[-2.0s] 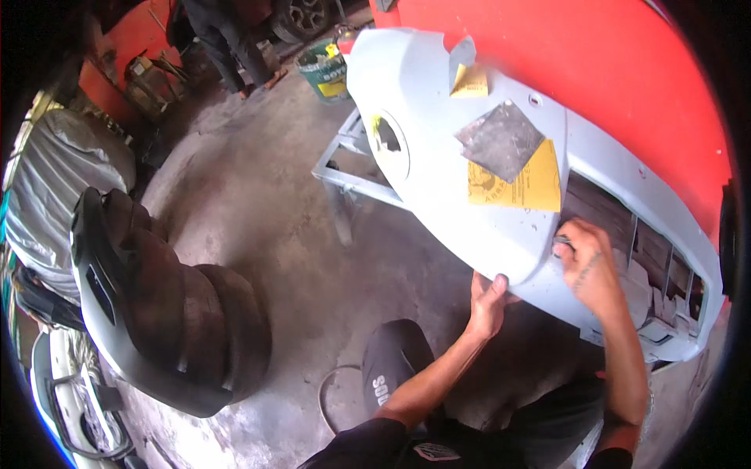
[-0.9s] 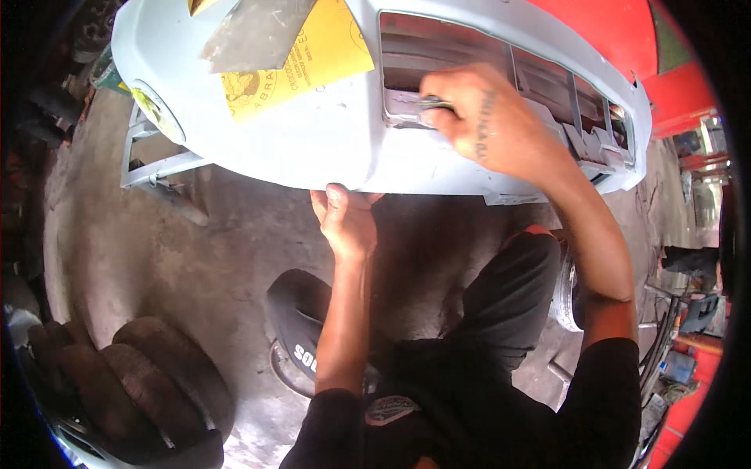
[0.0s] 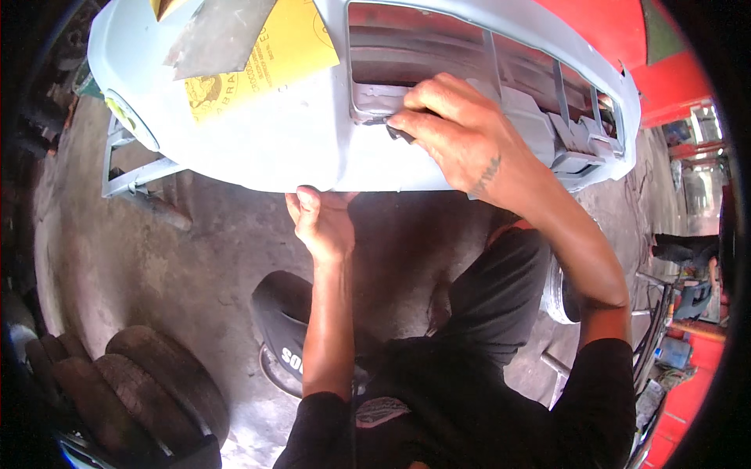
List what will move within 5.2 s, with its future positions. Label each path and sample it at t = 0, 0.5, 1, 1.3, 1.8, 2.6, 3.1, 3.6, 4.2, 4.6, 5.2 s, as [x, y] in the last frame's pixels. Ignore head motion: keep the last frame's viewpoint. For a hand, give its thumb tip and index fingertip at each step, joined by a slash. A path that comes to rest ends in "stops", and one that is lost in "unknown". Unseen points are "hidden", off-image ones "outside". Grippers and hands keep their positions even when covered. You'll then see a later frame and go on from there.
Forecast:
small folded piece of dark sandpaper: [401, 131] [362, 126] [381, 131] [364, 128] [437, 128] [437, 128] [358, 122] [356, 124] [352, 65] [407, 100] hidden
left hand: [299, 192]/[298, 160] [306, 193]/[301, 158] [304, 192]/[314, 164] [304, 194]/[300, 160] [295, 191]/[304, 159] [300, 193]/[303, 162] [304, 189]/[301, 156] [293, 193]/[292, 156] [294, 193]/[300, 156] [292, 194]/[291, 156] [292, 195]/[297, 159]
right hand: [421, 137]/[407, 126] [383, 141]/[386, 127] [399, 150]/[406, 139] [385, 137]/[390, 129] [451, 134]/[444, 127] [456, 136]/[452, 130] [377, 136]/[371, 125] [369, 151]/[378, 130] [353, 79]/[364, 84] [418, 136]/[409, 124] [373, 153]/[374, 136]

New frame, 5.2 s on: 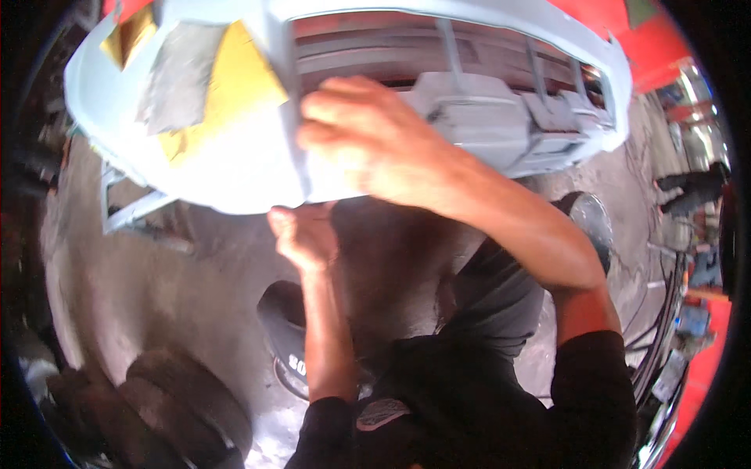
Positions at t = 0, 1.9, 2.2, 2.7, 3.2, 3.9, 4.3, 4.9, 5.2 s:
small folded piece of dark sandpaper: hidden [434, 116] [459, 86] [465, 114] [476, 99] [476, 88] [469, 93] [421, 122] [418, 136]
left hand: [272, 214]/[276, 177] [263, 214]/[271, 175] [264, 216]/[270, 174] [264, 215]/[269, 174] [264, 214]/[268, 172] [258, 217]/[260, 174] [254, 218]/[257, 174] [257, 219]/[259, 177] [262, 216]/[269, 175]
right hand: [334, 164]/[332, 148] [453, 114]/[442, 107] [481, 96]/[453, 80] [472, 132]/[431, 120] [487, 121]/[445, 98] [476, 107]/[441, 95] [454, 103]/[430, 80] [434, 123]/[429, 115] [440, 143]/[431, 129]

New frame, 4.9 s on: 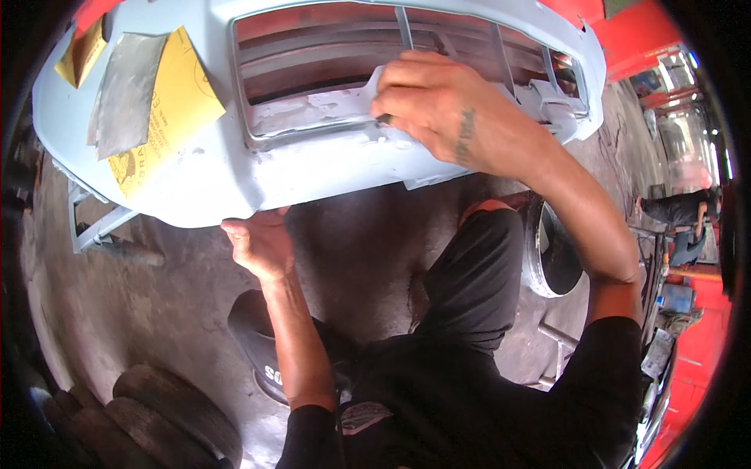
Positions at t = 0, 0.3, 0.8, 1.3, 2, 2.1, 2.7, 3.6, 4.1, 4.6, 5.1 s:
small folded piece of dark sandpaper: [385, 118] [382, 133] [371, 133] [413, 114] [392, 107] [469, 104] [396, 108] [438, 56] [419, 24] outside outside
left hand: [221, 228]/[224, 184] [226, 225]/[233, 181] [233, 221]/[239, 179] [227, 223]/[232, 177] [215, 230]/[224, 183] [214, 230]/[224, 183] [217, 226]/[228, 180] [224, 222]/[227, 177] [230, 212]/[233, 171] [240, 208]/[240, 171] [228, 202]/[232, 167]
right hand: [400, 119]/[394, 110] [407, 139]/[396, 125] [392, 140]/[372, 122] [436, 124]/[422, 108] [424, 109]/[400, 95] [470, 106]/[451, 91] [416, 108]/[400, 96] [421, 50]/[432, 43] [419, 41]/[441, 35] [415, 18]/[434, 10] outside

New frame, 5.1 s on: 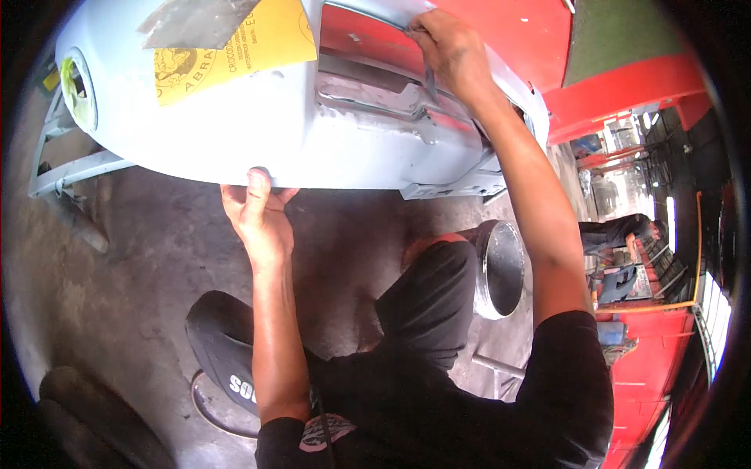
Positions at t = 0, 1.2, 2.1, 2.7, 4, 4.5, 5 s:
small folded piece of dark sandpaper: [413, 30] [388, 24] [490, 78] [487, 108] [492, 94] [494, 94] [498, 110]
left hand: [258, 170]/[242, 147] [239, 178]/[234, 155] [207, 178]/[208, 150] [211, 187]/[224, 167] [243, 165]/[244, 150] [253, 162]/[250, 147] [261, 159]/[251, 143]
right hand: [416, 36]/[418, 27] [380, 26]/[392, 18] [491, 82]/[493, 75] [485, 112]/[488, 105] [490, 110]/[496, 105] [491, 112]/[498, 105] [498, 112]/[503, 109]

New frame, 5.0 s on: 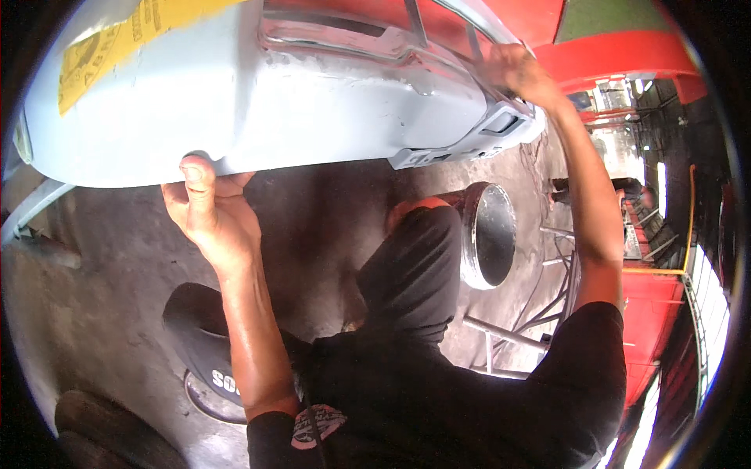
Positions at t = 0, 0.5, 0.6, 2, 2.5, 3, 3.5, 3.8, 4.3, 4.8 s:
small folded piece of dark sandpaper: [485, 64] [478, 35] [476, 24] [498, 77] [522, 68] [501, 67] [506, 78] [502, 51] [504, 64] [504, 77]
left hand: [188, 158]/[189, 132] [187, 165]/[192, 139] [184, 165]/[189, 138] [189, 166]/[191, 135] [177, 165]/[182, 128] [159, 186]/[169, 149] [154, 188]/[157, 149] [152, 179]/[164, 143] [143, 187]/[150, 149] [136, 187]/[146, 136]
right hand: [486, 67]/[491, 63] [475, 48]/[486, 46] [470, 38]/[481, 37] [491, 81]/[500, 82] [523, 75]/[524, 69] [501, 73]/[509, 71] [509, 88]/[513, 78] [499, 57]/[503, 49] [499, 69]/[507, 67] [497, 82]/[497, 71]

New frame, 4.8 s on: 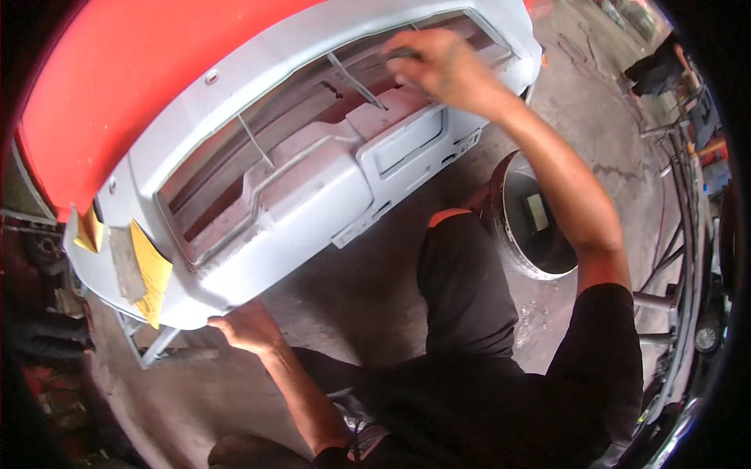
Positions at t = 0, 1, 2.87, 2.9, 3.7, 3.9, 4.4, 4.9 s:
small folded piece of dark sandpaper: [401, 54] [333, 52] [268, 137] [269, 138] [277, 138] [229, 130] [277, 142] [307, 142]
left hand: [205, 323]/[202, 288] [200, 327]/[203, 287] [206, 323]/[215, 295] [207, 323]/[213, 295] [230, 294]/[232, 273] [231, 291]/[232, 272] [238, 290]/[233, 273] [237, 299]/[243, 280]
right hand: [396, 68]/[391, 55] [351, 79]/[337, 67] [275, 147]/[263, 135] [277, 147]/[266, 134] [288, 148]/[285, 136] [256, 146]/[257, 137] [285, 142]/[273, 135] [327, 153]/[287, 165]

